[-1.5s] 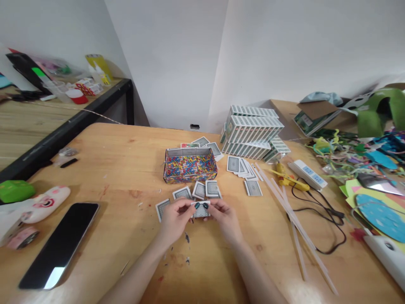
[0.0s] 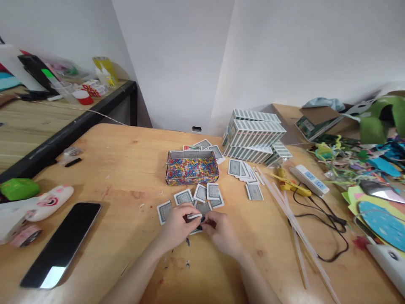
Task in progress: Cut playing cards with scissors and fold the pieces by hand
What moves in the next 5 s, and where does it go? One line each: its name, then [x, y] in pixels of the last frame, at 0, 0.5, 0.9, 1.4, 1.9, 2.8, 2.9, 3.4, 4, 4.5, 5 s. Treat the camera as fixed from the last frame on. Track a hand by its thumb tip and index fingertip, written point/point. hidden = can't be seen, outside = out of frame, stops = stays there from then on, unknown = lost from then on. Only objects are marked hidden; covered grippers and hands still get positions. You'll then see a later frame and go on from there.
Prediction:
cut playing card piece with patterned back: [195, 218] [197, 215] [197, 216] [197, 215] [193, 219] [202, 208] [204, 207] [204, 207] [200, 206] [197, 214] [197, 219]
left hand: [200, 218]/[202, 222] [198, 210]/[191, 219] [197, 211]/[187, 220] [196, 208]/[188, 219] [188, 207]/[183, 222] [196, 209]/[198, 213] [198, 209]/[198, 216] [198, 207]/[192, 218] [193, 204]/[194, 207] [195, 210]/[194, 216] [195, 212]/[192, 222]
right hand: [203, 226]/[203, 231] [200, 218]/[205, 223] [200, 219]/[205, 223] [199, 218]/[204, 221] [191, 228]/[199, 227] [206, 213]/[208, 217] [208, 211]/[210, 216] [207, 206]/[209, 210] [206, 207]/[206, 214] [203, 215]/[203, 224] [203, 215]/[203, 221]

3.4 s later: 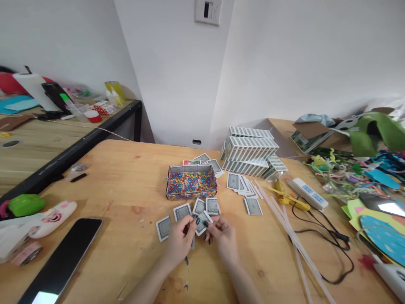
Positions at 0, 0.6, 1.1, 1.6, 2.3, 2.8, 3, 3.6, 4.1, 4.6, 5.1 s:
cut playing card piece with patterned back: [203, 222] [199, 222] [197, 230] [197, 235] [202, 251] [196, 248] [197, 250] [194, 239] [200, 213] [196, 215] [197, 211]
left hand: [197, 222]/[192, 234] [193, 219]/[194, 222] [194, 225]/[194, 231] [194, 228]/[191, 238] [201, 234]/[191, 247] [198, 235]/[188, 244] [199, 234]/[190, 242] [193, 226]/[185, 235] [198, 203]/[193, 212] [194, 203]/[190, 212] [195, 209]/[199, 208]
right hand: [206, 221]/[208, 225] [206, 223]/[206, 230] [202, 231]/[203, 241] [202, 231]/[202, 237] [202, 240]/[205, 247] [202, 236]/[201, 245] [201, 234]/[204, 249] [200, 233]/[198, 242] [205, 210]/[201, 216] [203, 212]/[196, 211] [204, 209]/[200, 209]

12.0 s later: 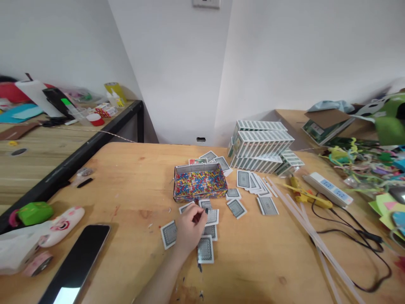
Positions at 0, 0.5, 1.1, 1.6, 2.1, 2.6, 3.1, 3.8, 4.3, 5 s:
cut playing card piece with patterned back: [211, 216] [211, 217] [206, 208] [206, 210] [206, 212] [209, 211] [210, 211] [214, 207] [213, 206] [215, 210]
left hand: [205, 213]/[205, 220] [205, 212]/[205, 220] [198, 209]/[202, 207] [203, 212]/[207, 210] [201, 210]/[205, 209] [203, 211]/[207, 209] [206, 216]/[212, 213] [206, 213]/[208, 203] [207, 212]/[210, 213] [206, 215]/[210, 214]

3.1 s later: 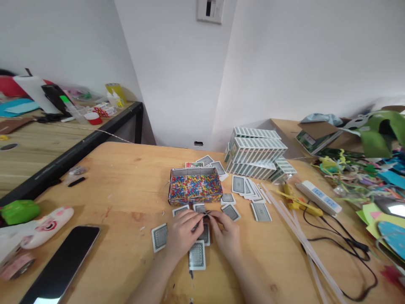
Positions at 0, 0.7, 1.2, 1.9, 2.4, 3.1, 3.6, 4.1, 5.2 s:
cut playing card piece with patterned back: [205, 215] [209, 211] [208, 209] [210, 214] [209, 211] [214, 210] stops
jack of spades playing card: [239, 184] [239, 184] [239, 184] [239, 184] [239, 184] [239, 184] [238, 184] [238, 180] [214, 190]
left hand: [201, 220]/[207, 218] [200, 217]/[203, 206] [202, 216]/[205, 217] [200, 219]/[204, 219] [197, 220]/[204, 216] [186, 210]/[191, 211] [194, 215]/[187, 233] [194, 215]/[188, 231] [212, 211]/[200, 178]
right hand: [212, 219]/[208, 216] [214, 219]/[212, 219] [214, 220]/[211, 219] [211, 219]/[209, 212] [216, 217]/[210, 212] [233, 208]/[229, 210] [236, 191]/[239, 184] [238, 187]/[239, 190] [227, 185]/[220, 180]

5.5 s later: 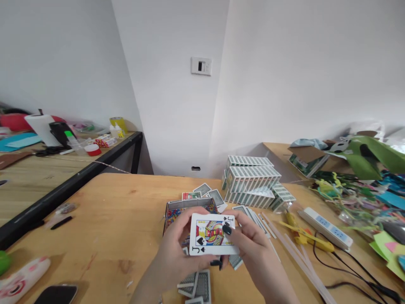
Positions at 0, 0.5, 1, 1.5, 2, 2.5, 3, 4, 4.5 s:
jack of spades playing card: [214, 235] [206, 230] [204, 233] [206, 228] [209, 226] [199, 260] [203, 260] [205, 219] [205, 229]
left hand: [217, 255]/[205, 217] [209, 248]/[200, 218] [206, 242]/[197, 226] [207, 241]/[199, 213] [197, 231]/[200, 231] [197, 237]/[203, 227] [197, 234]/[202, 225] [191, 225]/[189, 225] [188, 226]/[190, 218]
right hand: [227, 228]/[221, 219] [220, 247]/[218, 212] [216, 243]/[219, 225] [217, 239]/[219, 212] [222, 227]/[219, 209] [209, 237]/[207, 235] [213, 231]/[210, 228] [223, 223]/[219, 223] [221, 223]/[219, 227]

